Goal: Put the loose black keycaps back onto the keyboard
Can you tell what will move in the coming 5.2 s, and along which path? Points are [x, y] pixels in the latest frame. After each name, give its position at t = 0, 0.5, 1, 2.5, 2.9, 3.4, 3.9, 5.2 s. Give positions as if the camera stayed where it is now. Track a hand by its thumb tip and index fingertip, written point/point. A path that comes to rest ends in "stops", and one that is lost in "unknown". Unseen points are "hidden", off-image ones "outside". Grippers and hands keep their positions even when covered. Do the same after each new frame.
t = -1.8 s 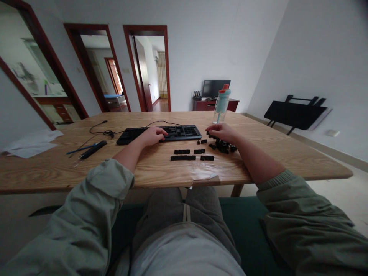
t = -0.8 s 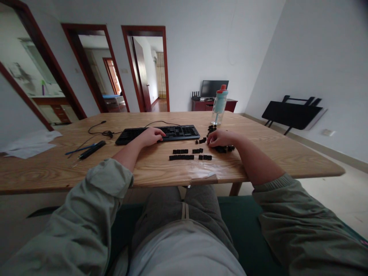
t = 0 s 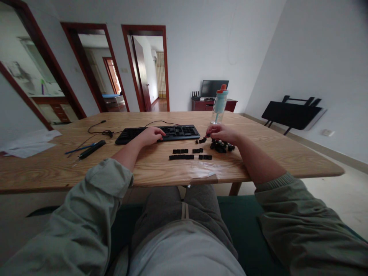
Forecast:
right hand: [209, 138]/[207, 136] [210, 140]/[207, 139] [213, 134]/[211, 134] [213, 138]/[210, 137] [212, 139]/[215, 140] [211, 128]/[210, 133] [206, 137]/[209, 142] [214, 141]/[212, 140]

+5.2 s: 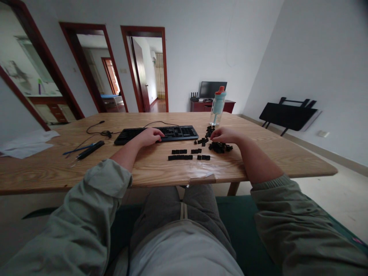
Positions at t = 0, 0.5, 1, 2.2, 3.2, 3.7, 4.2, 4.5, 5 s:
black keycap: hidden hidden hidden hidden hidden [213, 140] [209, 129] [208, 129] [210, 139]
right hand: [212, 141]/[211, 141] [211, 139]/[211, 139] [213, 131]/[209, 129] [211, 143]/[209, 141] [210, 139]/[208, 138] [214, 141]/[214, 141] [209, 131]/[208, 132] [210, 132]/[207, 133] [213, 140]/[209, 140]

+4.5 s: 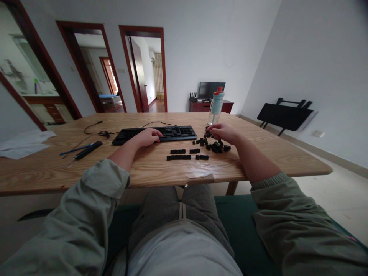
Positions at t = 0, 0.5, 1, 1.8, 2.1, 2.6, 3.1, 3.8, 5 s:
black keycap: [207, 130] [209, 139] hidden hidden hidden hidden hidden hidden hidden
right hand: [209, 132]/[206, 133] [212, 140]/[208, 140] [210, 138]/[209, 136] [213, 127]/[208, 127] [210, 130]/[210, 135] [210, 136]/[208, 136] [215, 134]/[213, 132] [211, 133]/[209, 132] [215, 140]/[211, 138]

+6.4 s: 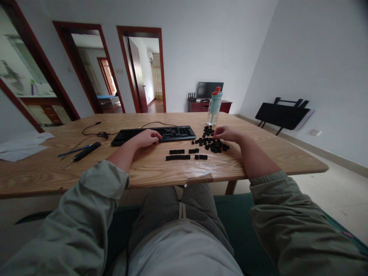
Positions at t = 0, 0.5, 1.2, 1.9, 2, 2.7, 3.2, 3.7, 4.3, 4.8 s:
right hand: [212, 138]/[215, 138] [212, 140]/[214, 140] [214, 136]/[216, 137] [215, 139]/[218, 140] [215, 138]/[218, 139] [214, 139]/[212, 138] [213, 132]/[213, 133] [212, 133]/[210, 134] [216, 135]/[213, 134] [224, 139]/[224, 139]

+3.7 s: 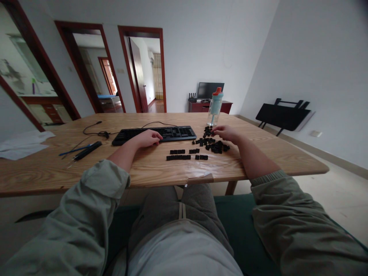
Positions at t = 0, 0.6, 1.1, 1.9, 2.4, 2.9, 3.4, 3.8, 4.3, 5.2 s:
right hand: [213, 134]/[211, 134] [217, 136]/[213, 134] [225, 139]/[224, 139] [224, 139]/[224, 139] [217, 132]/[214, 133] [218, 138]/[216, 137] [222, 133]/[220, 133] [218, 138]/[219, 139] [216, 126]/[212, 128] [221, 133]/[221, 134]

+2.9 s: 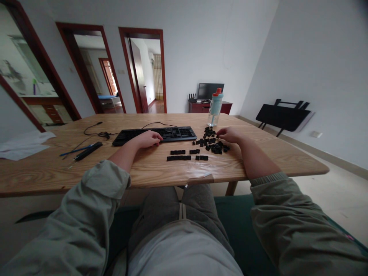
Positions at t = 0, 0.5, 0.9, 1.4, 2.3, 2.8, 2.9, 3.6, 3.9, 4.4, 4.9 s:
right hand: [218, 138]/[216, 138] [222, 134]/[220, 134] [218, 139]/[219, 139] [216, 127]/[212, 129] [221, 134]/[221, 135] [219, 141]/[218, 136] [220, 141]/[219, 136] [219, 140]/[220, 137] stops

